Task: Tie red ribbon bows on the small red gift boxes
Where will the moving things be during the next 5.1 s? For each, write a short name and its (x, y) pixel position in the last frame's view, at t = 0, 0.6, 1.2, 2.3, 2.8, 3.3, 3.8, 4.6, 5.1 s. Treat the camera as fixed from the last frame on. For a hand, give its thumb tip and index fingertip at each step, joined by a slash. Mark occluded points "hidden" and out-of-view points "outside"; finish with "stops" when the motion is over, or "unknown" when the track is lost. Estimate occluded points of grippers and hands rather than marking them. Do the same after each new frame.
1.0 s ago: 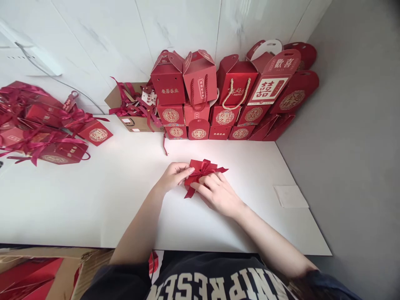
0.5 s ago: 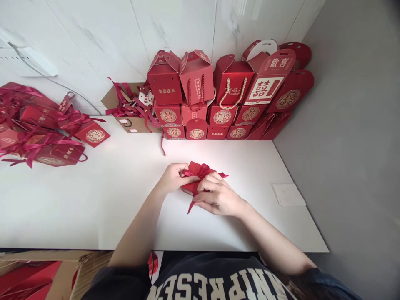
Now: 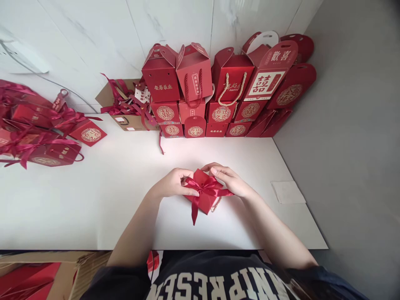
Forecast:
small red gift box with ribbon bow: (204, 192) (203, 192) (203, 192) (205, 191) (206, 192) (203, 191) (200, 183) stops
left hand: (200, 196)/(197, 189) (197, 199)/(192, 193) (190, 201)/(182, 190) (206, 187)/(183, 185) (205, 192)/(182, 188) (196, 182)/(184, 191) (193, 174)/(180, 183) (196, 182)/(193, 169) (203, 179)/(201, 180)
right hand: (211, 169)/(208, 181) (211, 182)/(221, 189) (214, 182)/(223, 189) (213, 173)/(218, 184) (210, 171)/(214, 182) (225, 162)/(225, 175) (222, 180)/(228, 187) (230, 185)/(232, 188) (214, 170)/(215, 177)

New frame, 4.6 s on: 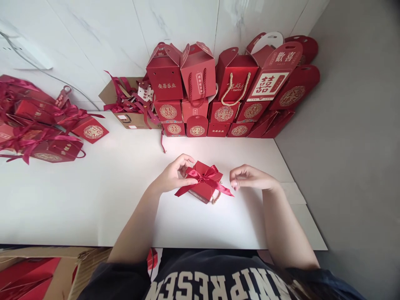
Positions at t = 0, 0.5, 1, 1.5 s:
small red gift box with ribbon bow: (204, 182) (205, 182) (210, 189) (210, 190)
left hand: (198, 180)/(195, 167) (205, 178)/(203, 178) (209, 186)/(209, 187) (204, 181)/(202, 179)
right hand: (231, 184)/(233, 188) (216, 168)/(217, 176) (219, 160)/(211, 174) (225, 156)/(217, 162)

